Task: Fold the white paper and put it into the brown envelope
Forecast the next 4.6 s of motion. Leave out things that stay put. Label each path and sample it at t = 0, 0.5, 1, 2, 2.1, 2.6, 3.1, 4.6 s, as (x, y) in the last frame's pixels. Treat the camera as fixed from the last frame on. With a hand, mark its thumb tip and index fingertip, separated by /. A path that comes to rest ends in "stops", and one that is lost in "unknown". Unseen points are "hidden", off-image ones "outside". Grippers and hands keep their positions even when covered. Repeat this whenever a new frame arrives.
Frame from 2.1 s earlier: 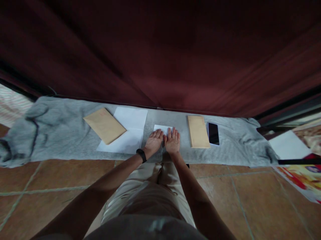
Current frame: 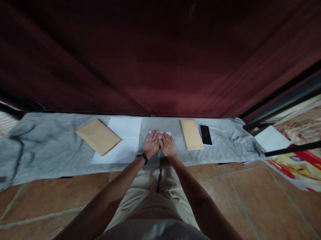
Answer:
left hand: (158, 141)/(160, 134) (159, 143)/(157, 135) (156, 144)/(153, 136) (159, 143)/(156, 134) (158, 143)/(156, 134) (157, 141)/(154, 133) (160, 143)/(159, 135) (159, 142)/(155, 133)
right hand: (160, 141)/(162, 135) (164, 141)/(168, 135) (164, 141)/(168, 134) (163, 142)/(164, 135) (162, 142)/(163, 136) (166, 143)/(169, 136) stops

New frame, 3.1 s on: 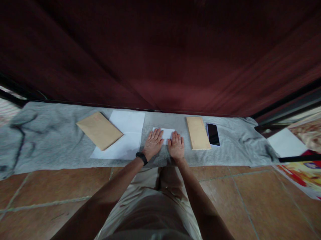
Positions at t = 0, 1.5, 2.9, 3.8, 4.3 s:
left hand: (163, 140)/(163, 131) (162, 139)/(158, 130) (160, 133)/(160, 131) (155, 137)/(153, 137) (153, 133)/(157, 136)
right hand: (170, 140)/(173, 133) (170, 138)/(174, 130) (171, 138)/(175, 131) (171, 148)/(169, 138) (175, 145)/(171, 138)

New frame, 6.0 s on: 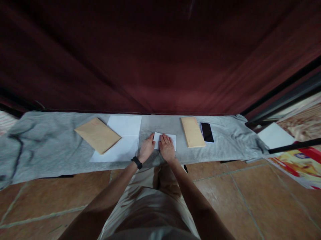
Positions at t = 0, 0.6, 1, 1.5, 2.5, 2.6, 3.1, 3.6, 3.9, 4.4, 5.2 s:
left hand: (153, 142)/(154, 135) (164, 144)/(164, 137) (165, 144)/(164, 136) (163, 145)/(163, 137) (158, 146)/(158, 137) (158, 146)/(159, 137) (159, 147)/(159, 138) (159, 147)/(159, 138) (158, 147)/(158, 138) (155, 147)/(154, 138) (166, 147)/(166, 138)
right hand: (160, 143)/(161, 136) (161, 146)/(162, 137) (163, 146)/(163, 137) (167, 145)/(169, 137) (160, 144)/(161, 137) (160, 144)/(160, 137) (163, 145)/(164, 137) (169, 146)/(170, 138) (172, 147)/(173, 139) (175, 148)/(175, 140) (175, 148)/(175, 140)

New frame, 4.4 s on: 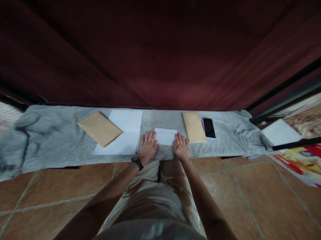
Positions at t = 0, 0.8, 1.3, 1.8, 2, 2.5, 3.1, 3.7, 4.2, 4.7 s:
left hand: (156, 142)/(155, 133) (167, 142)/(167, 133) (165, 143)/(167, 134) (165, 142)/(167, 133) (164, 141)/(165, 132) (162, 139)/(161, 130) (159, 138)/(158, 129) (160, 138)/(158, 129) unknown
right hand: (175, 143)/(176, 135) (175, 142)/(176, 135) (164, 139)/(165, 132) (167, 139)/(168, 132) (168, 139)/(169, 132) (170, 139)/(173, 132) (173, 140)/(175, 132) (176, 142)/(177, 135) (177, 142)/(177, 134) (169, 143)/(169, 136)

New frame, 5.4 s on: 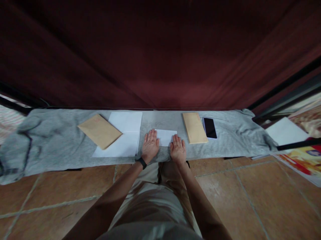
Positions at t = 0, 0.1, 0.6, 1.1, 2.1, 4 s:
left hand: (158, 140)/(155, 132) (158, 140)/(156, 132) (167, 142)/(166, 133) (159, 142)/(157, 133) (156, 139)/(156, 132) (156, 137)/(152, 131)
right hand: (172, 144)/(173, 136) (172, 144)/(173, 136) (172, 144)/(173, 136) (172, 144)/(173, 136) (165, 147)/(165, 139) unknown

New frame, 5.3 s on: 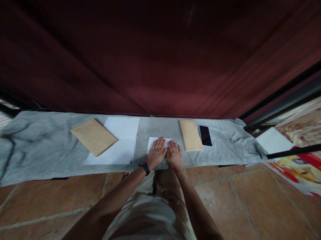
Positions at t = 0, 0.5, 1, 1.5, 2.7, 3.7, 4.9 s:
folded white paper: (160, 146) (160, 145) (160, 145) (161, 146) (167, 140) (164, 145) (165, 147)
left hand: (165, 150)/(166, 141) (158, 150)/(159, 140) (158, 149)/(157, 140) (155, 148)/(152, 139) (166, 143)/(169, 144) (153, 147)/(153, 143) (162, 149)/(162, 142)
right hand: (168, 151)/(168, 143) (159, 148)/(159, 140) (162, 147)/(164, 139) (169, 148)/(172, 140) (179, 146)/(175, 142) (174, 143)/(174, 138) (163, 150)/(162, 142)

